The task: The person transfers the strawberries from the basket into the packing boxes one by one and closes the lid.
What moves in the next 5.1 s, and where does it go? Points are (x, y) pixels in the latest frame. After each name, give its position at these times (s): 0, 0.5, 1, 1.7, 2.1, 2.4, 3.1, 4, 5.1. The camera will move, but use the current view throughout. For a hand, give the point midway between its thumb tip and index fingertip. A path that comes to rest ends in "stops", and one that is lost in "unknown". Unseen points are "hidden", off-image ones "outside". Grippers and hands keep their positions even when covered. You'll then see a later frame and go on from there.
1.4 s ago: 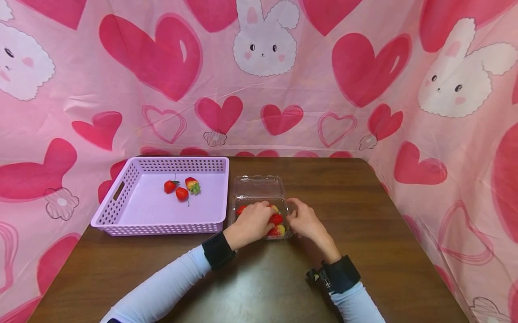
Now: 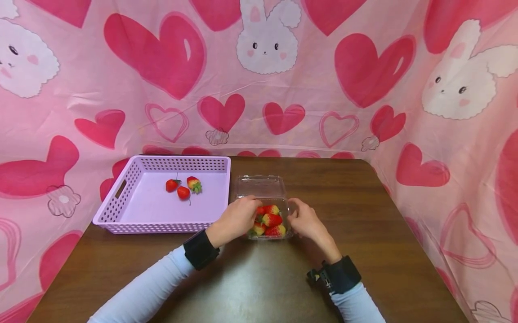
left hand: (259, 213) (256, 209) (250, 202) (234, 190) (228, 187) (220, 186) (204, 179) (191, 180) (186, 191)

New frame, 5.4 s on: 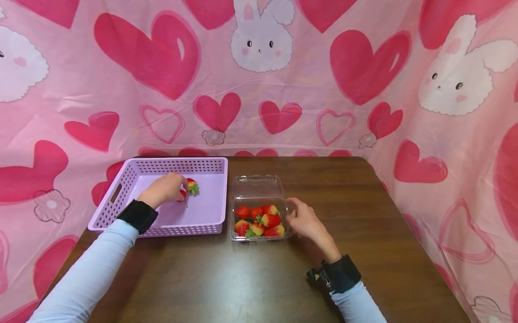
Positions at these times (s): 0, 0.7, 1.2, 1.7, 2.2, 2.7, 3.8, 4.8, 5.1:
small red strawberry with thin stem: (182, 195) (181, 194) (182, 192) (182, 190) (185, 189) (190, 188) (201, 187) (213, 185) (219, 188)
left hand: (182, 196) (180, 196) (181, 195) (181, 193) (186, 191) (189, 193) (202, 190) (216, 188) (223, 191)

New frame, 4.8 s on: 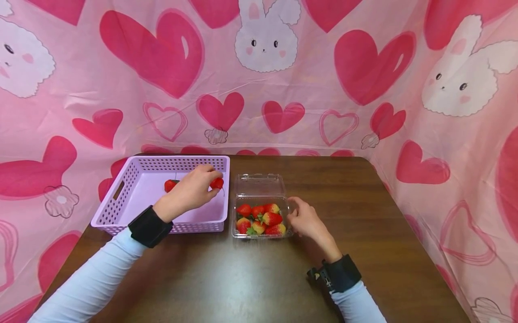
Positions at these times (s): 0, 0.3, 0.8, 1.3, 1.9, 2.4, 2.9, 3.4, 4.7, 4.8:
small red strawberry with thin stem: (217, 183) (222, 186) (229, 188) (242, 196) (251, 206) (253, 213) (253, 215) stops
left hand: (219, 187) (226, 190) (233, 193) (246, 200) (254, 210) (255, 219) (255, 221) (252, 218) (234, 193) (232, 191)

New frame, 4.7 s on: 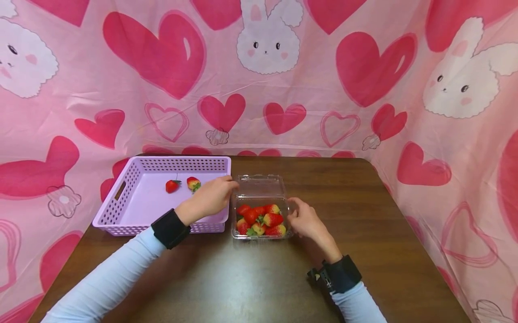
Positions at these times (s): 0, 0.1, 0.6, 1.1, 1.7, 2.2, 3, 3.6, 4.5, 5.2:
left hand: (236, 194) (233, 191) (223, 184) (215, 179) (204, 176) (196, 178) (194, 184) (191, 187) stops

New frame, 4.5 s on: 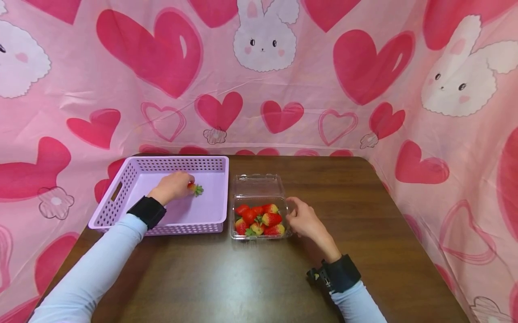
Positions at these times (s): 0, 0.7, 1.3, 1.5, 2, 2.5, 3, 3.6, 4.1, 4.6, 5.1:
red and yellow strawberry with green leaves: (193, 188) (194, 187) (199, 186) (200, 186) (204, 184) (207, 183) (211, 182) (221, 184) (228, 187) (235, 190) (241, 194)
left hand: (191, 192) (190, 191) (198, 188) (198, 188) (201, 188) (204, 186) (210, 184) (220, 187) (228, 190) (236, 193) (242, 195)

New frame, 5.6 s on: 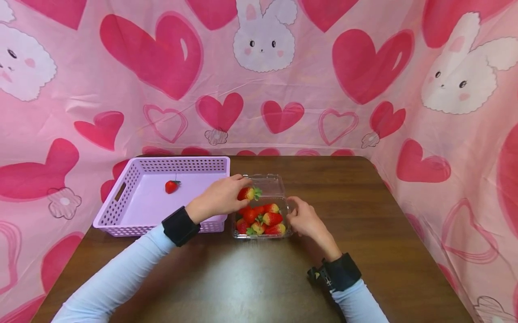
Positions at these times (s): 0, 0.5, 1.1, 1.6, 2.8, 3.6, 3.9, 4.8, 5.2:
red and yellow strawberry with green leaves: (248, 194) (258, 198) (261, 204) (265, 205) stops
left hand: (251, 194) (260, 198) (262, 205) (266, 208) (267, 210) (263, 207) (259, 204) (251, 195) (244, 189)

